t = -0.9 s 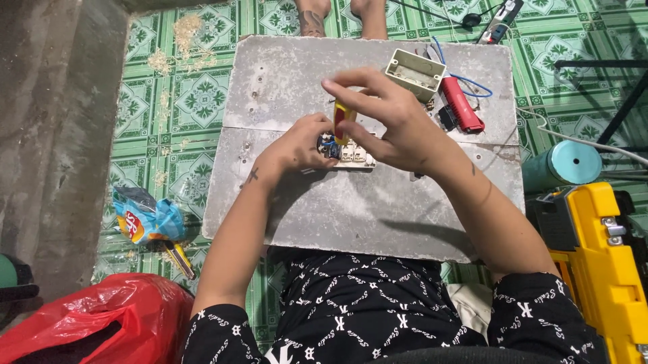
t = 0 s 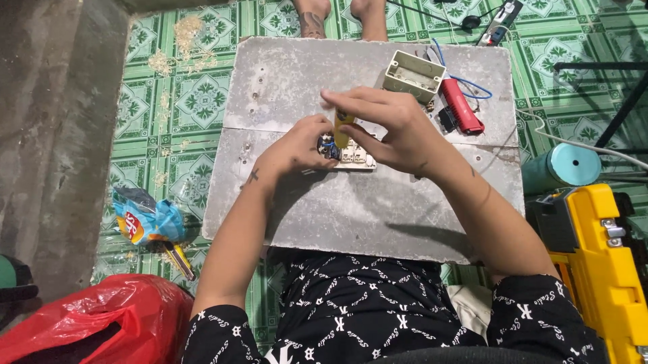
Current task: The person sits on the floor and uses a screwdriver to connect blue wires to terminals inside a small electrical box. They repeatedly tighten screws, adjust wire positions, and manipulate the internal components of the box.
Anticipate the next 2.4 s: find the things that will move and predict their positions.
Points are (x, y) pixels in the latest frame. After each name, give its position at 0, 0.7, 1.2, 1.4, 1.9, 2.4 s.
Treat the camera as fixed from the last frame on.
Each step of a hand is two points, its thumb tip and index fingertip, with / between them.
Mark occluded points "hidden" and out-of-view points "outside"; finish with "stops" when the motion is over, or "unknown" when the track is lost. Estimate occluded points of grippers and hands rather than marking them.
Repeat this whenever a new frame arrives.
right hand: (337, 126)/(321, 97) (333, 140)/(328, 107) (340, 128)/(328, 91) (343, 125)/(321, 94) (337, 137)/(327, 107) (340, 141)/(329, 111)

